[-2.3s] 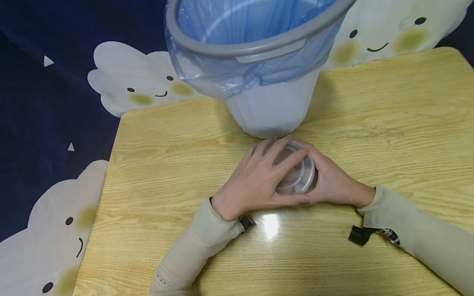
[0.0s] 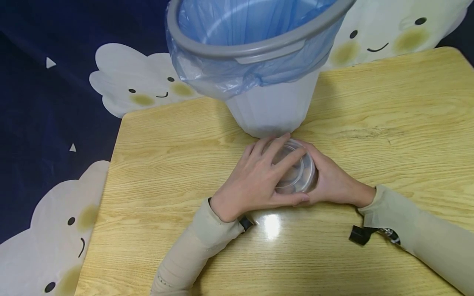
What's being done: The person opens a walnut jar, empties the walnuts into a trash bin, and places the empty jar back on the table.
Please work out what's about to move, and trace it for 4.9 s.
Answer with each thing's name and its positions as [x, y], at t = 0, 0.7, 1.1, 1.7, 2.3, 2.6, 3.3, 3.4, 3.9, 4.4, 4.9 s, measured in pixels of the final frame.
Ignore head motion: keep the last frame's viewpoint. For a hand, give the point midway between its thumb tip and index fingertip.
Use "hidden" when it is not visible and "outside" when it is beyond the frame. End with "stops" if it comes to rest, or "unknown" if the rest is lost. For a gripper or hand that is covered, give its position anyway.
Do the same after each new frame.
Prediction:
clear round plastic jar lid: [290, 166] [289, 165] [288, 165] [282, 161] [275, 159] [269, 155] [259, 148] [257, 147] [251, 145] [246, 142] [241, 140]
left hand: [308, 174] [307, 174] [306, 174] [301, 169] [295, 166] [289, 161] [278, 153] [276, 152] [270, 148] unknown

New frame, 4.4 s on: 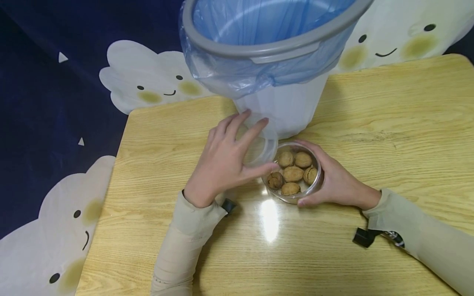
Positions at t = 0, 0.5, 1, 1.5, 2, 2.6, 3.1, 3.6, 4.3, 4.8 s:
clear round plastic jar lid: [254, 141] [249, 139] [245, 137] [242, 136] [239, 136] [237, 136] stops

